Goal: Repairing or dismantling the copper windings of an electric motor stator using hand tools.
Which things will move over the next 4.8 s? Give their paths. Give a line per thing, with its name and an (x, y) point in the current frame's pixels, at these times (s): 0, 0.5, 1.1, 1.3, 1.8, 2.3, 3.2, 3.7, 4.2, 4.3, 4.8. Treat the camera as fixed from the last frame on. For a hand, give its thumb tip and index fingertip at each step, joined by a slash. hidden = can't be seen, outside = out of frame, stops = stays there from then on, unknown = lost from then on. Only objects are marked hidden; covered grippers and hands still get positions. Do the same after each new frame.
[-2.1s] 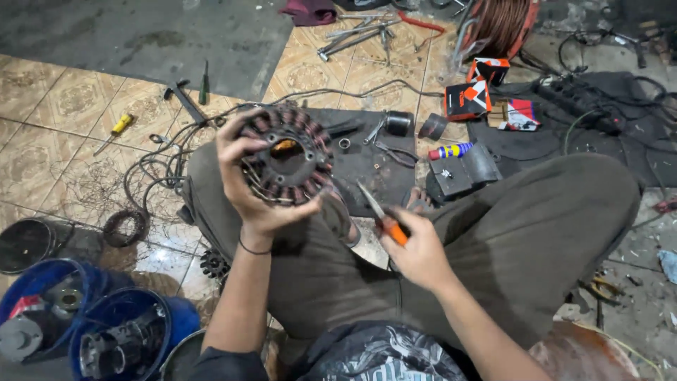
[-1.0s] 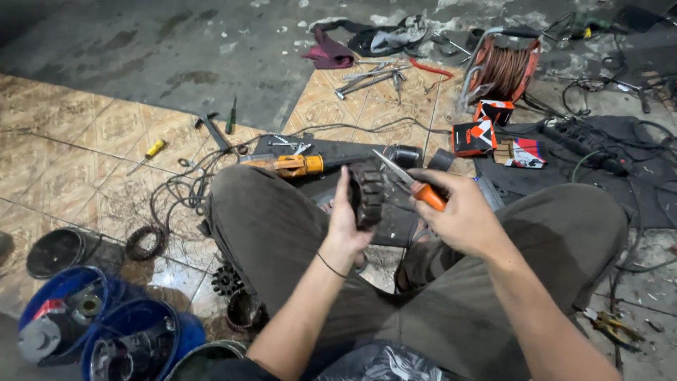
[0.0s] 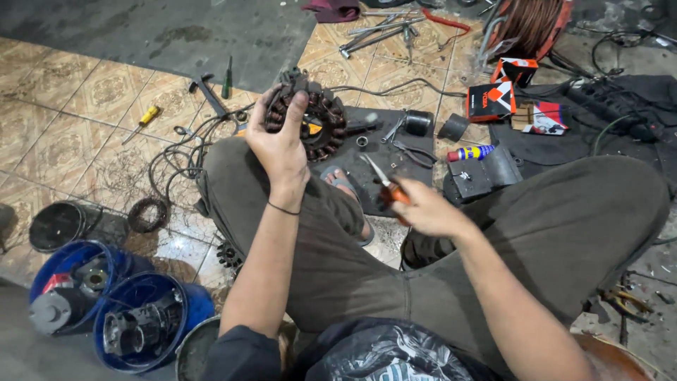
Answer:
copper-wound motor stator: (308, 123) (339, 135) (341, 134) (339, 136) (349, 145) (334, 147) (318, 128) (331, 128) (342, 136) (342, 137) (332, 138)
orange-handled needle-nose pliers: (390, 187) (391, 182) (394, 180) (397, 183) (399, 187) (391, 202) (424, 205) (392, 197) (401, 190) (401, 192) (417, 196)
left hand: (304, 95)/(282, 85) (347, 110)/(323, 96) (334, 105)/(322, 97) (336, 110)/(321, 97) (361, 134)/(342, 109) (337, 126)/(329, 104) (320, 98)/(306, 83) (341, 106)/(322, 92) (354, 114)/(337, 97) (357, 121)/(340, 100) (343, 117)/(328, 98)
right hand: (400, 212)/(389, 196) (383, 198)/(384, 177) (381, 192)/(388, 192) (381, 192)/(392, 190) (380, 193)/(390, 188) (376, 208)/(380, 197) (412, 215)/(415, 207) (387, 216)/(384, 206) (382, 200)/(388, 194) (381, 202)/(390, 196) (398, 209)/(411, 205)

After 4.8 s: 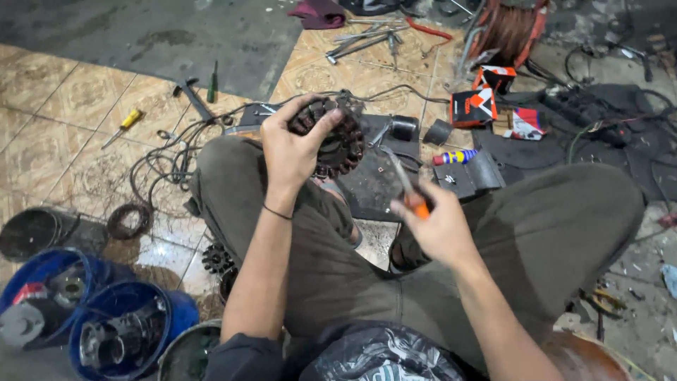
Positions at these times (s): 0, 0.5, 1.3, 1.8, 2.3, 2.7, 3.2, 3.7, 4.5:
copper-wound motor stator: (328, 138) (327, 130) (334, 131) (338, 145) (300, 101) (356, 106) (351, 118) (347, 106) (327, 91)
orange-handled needle-nose pliers: (411, 196) (432, 228) (390, 193) (420, 205) (566, 287) (463, 145) (406, 166) (410, 152) (437, 126)
left hand: (338, 117)/(323, 98) (336, 103)/(318, 90) (346, 107)/(328, 92) (357, 124)/(343, 102) (312, 73)/(291, 56) (385, 111)/(382, 89) (380, 117)/(377, 96) (369, 88)/(370, 74) (349, 73)/(341, 56)
right hand: (394, 209)/(406, 204) (434, 250)/(426, 237) (378, 209)/(380, 191) (402, 212)/(414, 204) (548, 303)/(551, 279) (475, 163)/(457, 149) (407, 181)/(409, 174) (402, 166)/(418, 160) (435, 142)/(441, 137)

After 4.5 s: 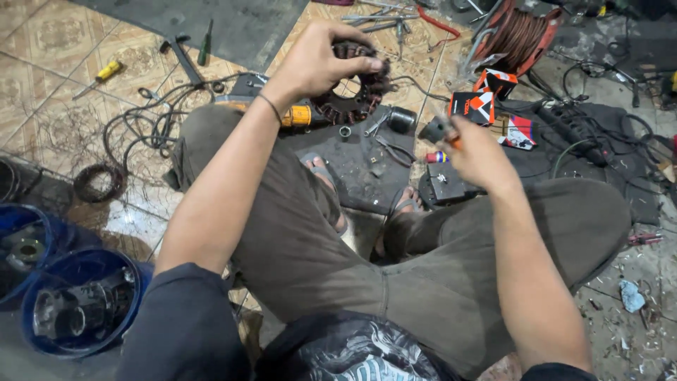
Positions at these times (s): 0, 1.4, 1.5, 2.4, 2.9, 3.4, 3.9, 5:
copper-wound motor stator: (350, 83) (370, 88) (370, 84) (383, 101) (373, 95) (362, 104) (384, 118) (392, 135)
orange-handled needle-nose pliers: (451, 133) (409, 144) (413, 144) (410, 152) (413, 150) (407, 73) (420, 112) (424, 134)
left hand: (378, 67)/(370, 48) (382, 56)/(380, 45) (381, 52)/(377, 39) (392, 86)/(394, 64) (376, 56)/(374, 51) (317, 71)/(358, 74) (416, 141)/(361, 82) (408, 158)/(387, 102)
right hand: (446, 149)/(453, 145) (393, 148)/(407, 162) (405, 150)/(408, 156) (390, 156)/(392, 160) (391, 155)/(400, 159) (413, 89)/(421, 92) (422, 127)/(426, 124) (421, 149)/(426, 143)

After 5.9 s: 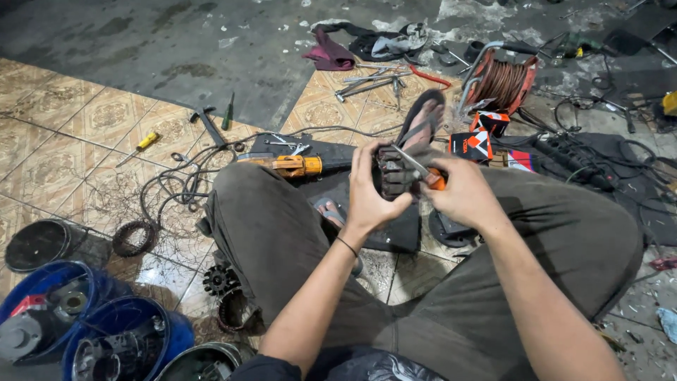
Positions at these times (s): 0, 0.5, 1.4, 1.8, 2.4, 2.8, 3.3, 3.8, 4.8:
copper-wound motor stator: (395, 173) (376, 166) (386, 184) (392, 193) (367, 185) (354, 201) (361, 228) (342, 207) (272, 193)
orange-handled needle-nose pliers: (429, 177) (425, 185) (430, 190) (431, 189) (420, 209) (395, 220) (416, 214) (399, 217) (350, 228)
left hand: (409, 194)/(389, 141) (395, 190)/(375, 134) (403, 214)/(395, 151) (398, 224)/(403, 156) (383, 216)/(389, 162) (364, 226)/(359, 162) (359, 264)/(380, 195) (350, 246)/(361, 178) (305, 203)/(297, 169)
right hand: (423, 182)/(430, 186) (428, 194)/(428, 190) (430, 202)/(430, 194) (435, 206)/(440, 197) (419, 219)/(414, 214) (394, 230)/(393, 215) (418, 231)/(421, 216) (398, 225)/(400, 220) (341, 237)/(349, 234)

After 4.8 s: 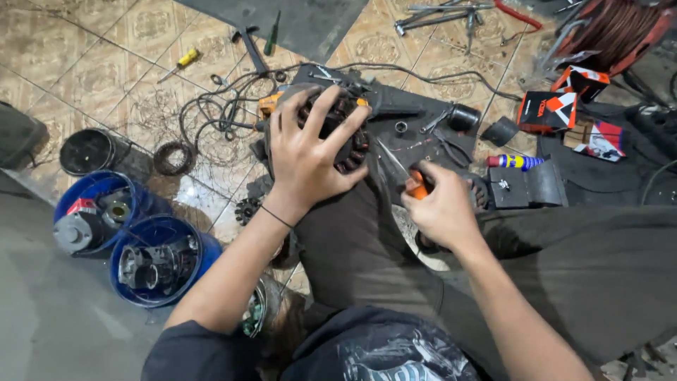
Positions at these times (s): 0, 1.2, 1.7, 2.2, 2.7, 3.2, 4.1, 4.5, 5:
copper-wound motor stator: (333, 132) (338, 131) (335, 134) (335, 133) (335, 133) (341, 140) (342, 144) (342, 140) (343, 136)
orange-handled needle-nose pliers: (413, 183) (400, 195) (391, 189) (392, 192) (394, 194) (414, 187) (424, 172) stops
left hand: (368, 149)/(367, 107) (374, 143)/(373, 109) (371, 145)/(370, 110) (365, 146)/(371, 107) (372, 151)/(366, 107) (376, 166)/(379, 118) (378, 160)/(383, 118) (374, 161)/(380, 117) (373, 159)/(380, 113)
right hand: (400, 191)/(411, 189) (390, 211)/(397, 199) (383, 202)/(392, 193) (393, 208)/(389, 180) (395, 208)/(393, 180) (426, 209)/(432, 165) (436, 180)/(446, 145) (439, 177)/(445, 162) (441, 182)/(438, 169)

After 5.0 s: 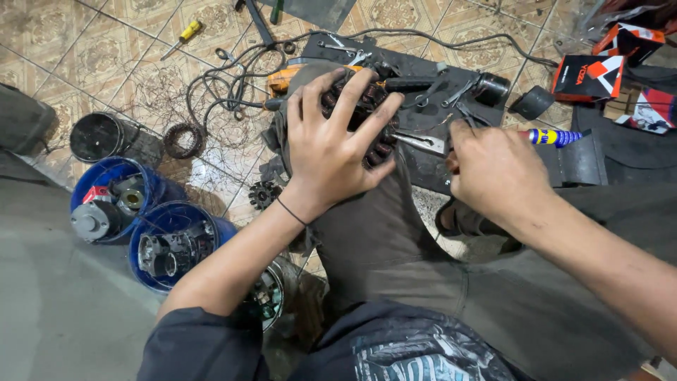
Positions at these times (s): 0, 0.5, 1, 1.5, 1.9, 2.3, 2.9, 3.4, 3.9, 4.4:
copper-wound motor stator: (357, 120) (356, 117) (361, 112) (361, 117) (355, 120) (357, 119) (362, 116) (363, 120) (374, 108) (382, 108)
orange-handled needle-nose pliers: (446, 149) (453, 154) (443, 155) (443, 146) (438, 143) (442, 143) (448, 146) (455, 153) (467, 160) (460, 173)
left hand: (391, 144)/(399, 91) (391, 144)/(396, 88) (392, 141)/(403, 86) (392, 141)/(402, 86) (389, 139)/(395, 85) (394, 140)/(400, 82) (401, 144)/(407, 78) (393, 140)/(402, 79) (407, 138)/(412, 78) (401, 127)/(415, 82)
right hand: (469, 164)/(466, 150) (455, 175)/(448, 173) (454, 173)/(461, 157) (475, 164)/(474, 133) (465, 152)/(467, 138) (471, 154)/(467, 143) (471, 162)/(463, 155) (473, 182)/(479, 141) (469, 188)/(490, 173) (471, 202)/(486, 207)

